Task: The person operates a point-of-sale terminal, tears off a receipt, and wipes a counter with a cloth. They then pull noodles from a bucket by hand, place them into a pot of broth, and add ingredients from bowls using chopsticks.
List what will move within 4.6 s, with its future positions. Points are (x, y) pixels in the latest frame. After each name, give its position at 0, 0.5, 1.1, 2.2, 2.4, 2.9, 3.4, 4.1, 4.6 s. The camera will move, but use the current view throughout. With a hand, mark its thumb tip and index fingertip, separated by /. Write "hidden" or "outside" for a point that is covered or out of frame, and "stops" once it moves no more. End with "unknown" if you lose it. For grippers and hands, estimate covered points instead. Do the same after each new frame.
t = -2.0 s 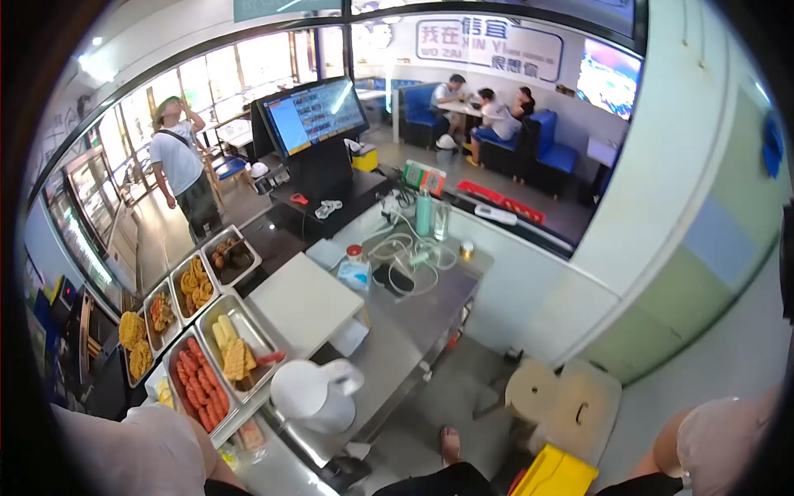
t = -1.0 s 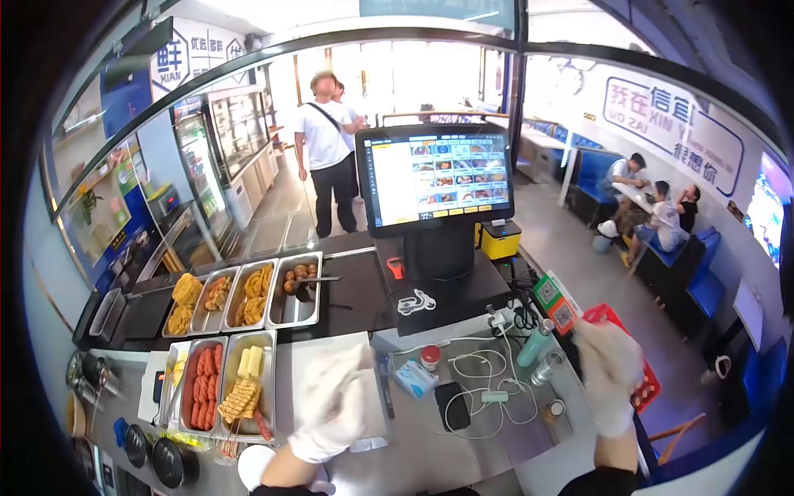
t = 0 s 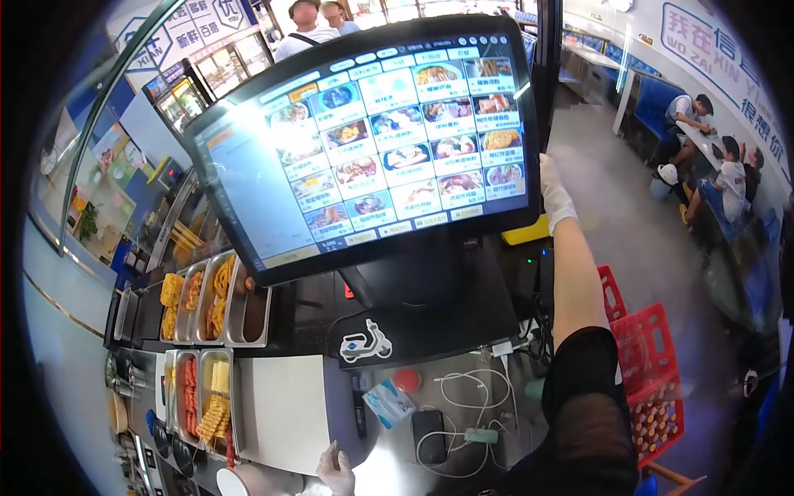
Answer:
white paper receipt: hidden hidden (518, 273) outside outside outside outside stops
left hand: (343, 453)/(334, 445) (342, 453)/(332, 446) (338, 456)/(333, 448) outside outside outside outside stops
right hand: (524, 157)/(525, 157) (534, 165)/(530, 158) (537, 286)/(519, 266) outside outside outside outside stops

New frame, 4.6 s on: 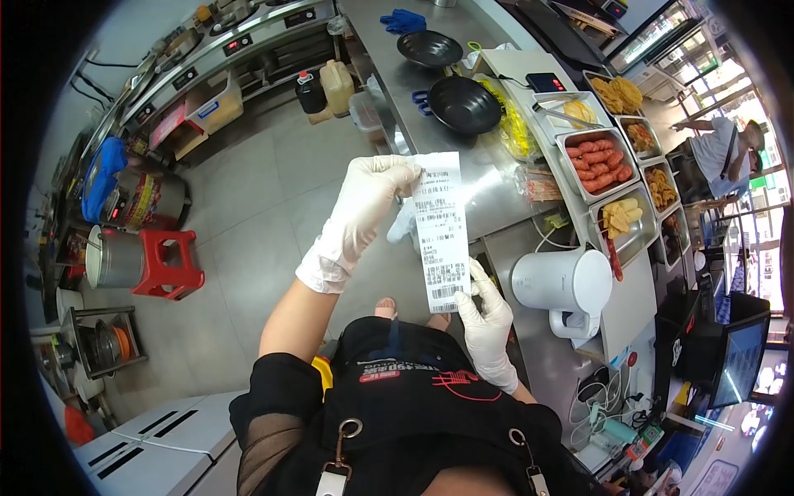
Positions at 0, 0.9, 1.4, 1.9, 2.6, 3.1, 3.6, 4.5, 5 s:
white paper receipt: (442, 231) (467, 239) (479, 237) (451, 203) (360, 77) (357, 22) (362, 0) outside outside
left hand: (413, 172)/(421, 176) (450, 179)/(457, 184) (465, 176)/(473, 181) (427, 137)/(433, 143) (342, 35)/(346, 38) outside/(349, 1) outside stops
right hand: (458, 295)/(471, 262) (477, 303)/(490, 275) (487, 302)/(501, 274) (470, 264)/(484, 235) (378, 109)/(388, 88) (368, 31)/(366, 24) (369, 6)/(368, 4) outside outside

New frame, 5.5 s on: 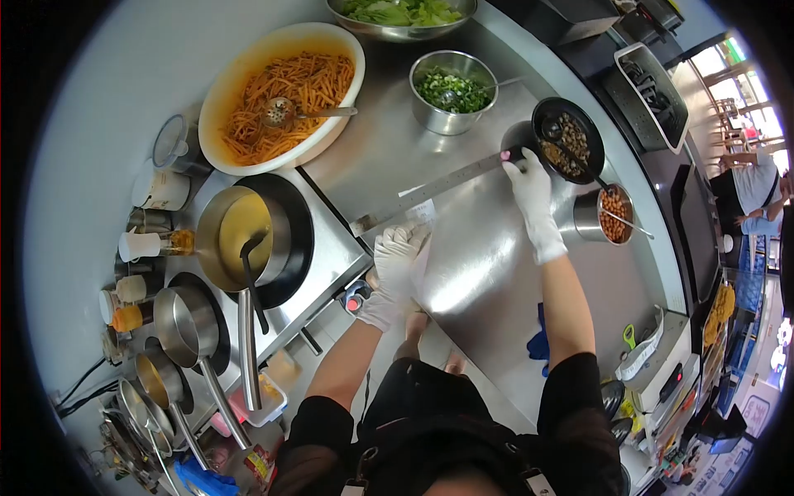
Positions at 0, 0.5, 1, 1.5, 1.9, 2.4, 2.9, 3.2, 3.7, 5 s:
white paper receipt: (422, 229) (435, 247) (431, 240) stops
blue cleaning cloth: (538, 341) (553, 342) (519, 317) (506, 310) (506, 310) (506, 310) (506, 310) (506, 310) (512, 312) (513, 308)
left hand: (417, 248)/(416, 230) (448, 290)/(434, 267) (440, 289)/(433, 267) (405, 375)/(397, 358) (392, 458)/(386, 452) outside (237, 478)/(239, 473) (287, 472)/(285, 472) (313, 445)/(315, 443) (343, 422)/(341, 419)
right hand: (512, 165)/(522, 158) (544, 323)/(549, 318) (471, 308)/(468, 286) (503, 382)/(506, 368) (520, 442)/(518, 436) (367, 484)/(362, 480) (288, 495)/(284, 488) (321, 477)/(324, 471) (465, 341)/(461, 331) (456, 303)/(452, 292)

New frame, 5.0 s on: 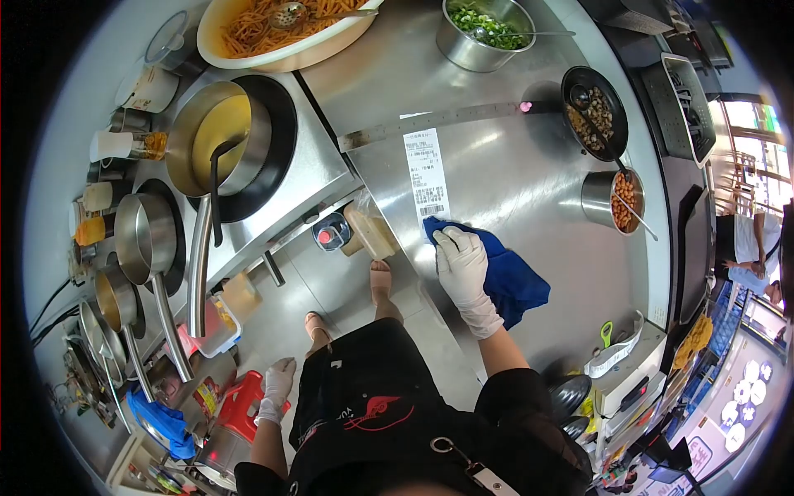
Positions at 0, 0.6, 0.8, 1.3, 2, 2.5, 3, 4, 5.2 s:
blue cleaning cloth: (499, 270) (501, 268) (506, 262) (462, 319) (437, 313) stops
long-handled steel ladle: (107, 374) (107, 374) (107, 374) (107, 374) (107, 374) (113, 368) (101, 392) (112, 356) (113, 358)
left hand: (294, 363)/(292, 360) (291, 364)/(290, 360) (287, 372)/(285, 369) (250, 400)/(252, 398) (146, 413)/(148, 403) (120, 418)/(121, 407) (98, 442)/(95, 439) (116, 380)/(116, 380) (111, 384)/(110, 382)
right hand: (441, 248)/(439, 235) (439, 247)/(437, 235) (444, 248)/(443, 238) (298, 337)/(293, 321) (154, 446)/(153, 443) (147, 438)/(151, 439) (94, 423)/(103, 422) (115, 404)/(111, 386) (114, 402)/(113, 384)

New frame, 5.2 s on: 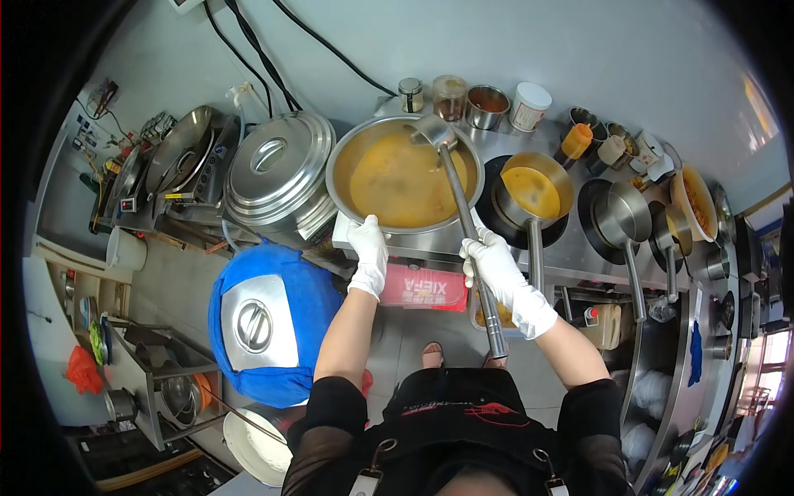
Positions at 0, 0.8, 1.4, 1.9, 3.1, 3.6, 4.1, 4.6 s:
long-handled steel ladle: (463, 211) (463, 224) (497, 234) (618, 270) (640, 282) (649, 267) (507, 208) (505, 211)
left hand: (373, 215)/(370, 212) (372, 209)/(370, 203) (365, 216)/(363, 213) (356, 219)/(354, 218) (343, 217)/(341, 216) (359, 214)/(359, 217) (353, 209)/(353, 209) (350, 196)/(349, 190)
right hand: (463, 243)/(473, 229) (473, 235)/(465, 238) (541, 255)/(514, 248) (662, 323)/(640, 302) (648, 295)/(645, 291) (656, 300)/(648, 288) (547, 260)/(537, 249) (541, 248)/(531, 238)

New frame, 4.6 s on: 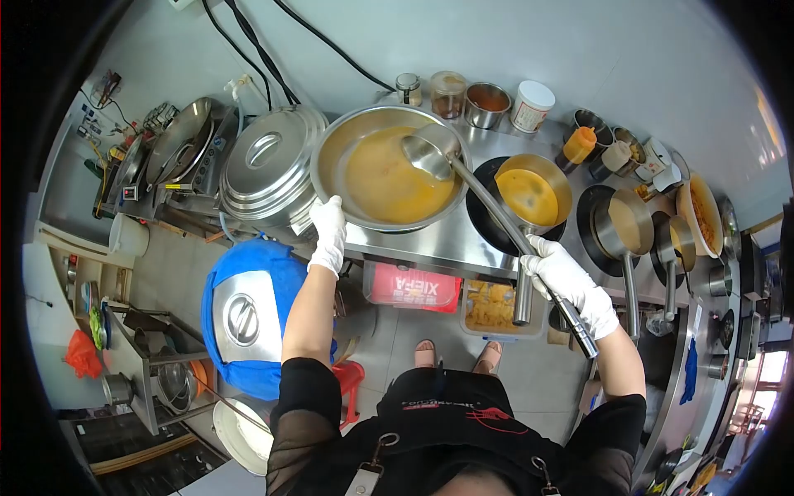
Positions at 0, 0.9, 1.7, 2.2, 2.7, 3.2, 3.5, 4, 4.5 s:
long-handled steel ladle: (496, 217) (503, 234) (591, 279) (671, 314) (670, 309) (668, 307) (668, 304) (530, 254) (425, 238)
left hand: (336, 195)/(336, 190) (341, 188)/(341, 182) (341, 210)/(340, 210) (392, 267)/(394, 265) (489, 284)/(487, 277) (430, 276)/(431, 273) (406, 273)/(409, 272) (365, 242)/(378, 240) (356, 228)/(362, 225)
right hand: (526, 261)/(517, 250) (527, 262)/(517, 267) (635, 351)/(610, 338) (677, 342)/(671, 343) (672, 331)/(671, 328) (669, 335)/(667, 327) (676, 336)/(665, 325) (567, 319)/(552, 311) (452, 274)/(446, 289)

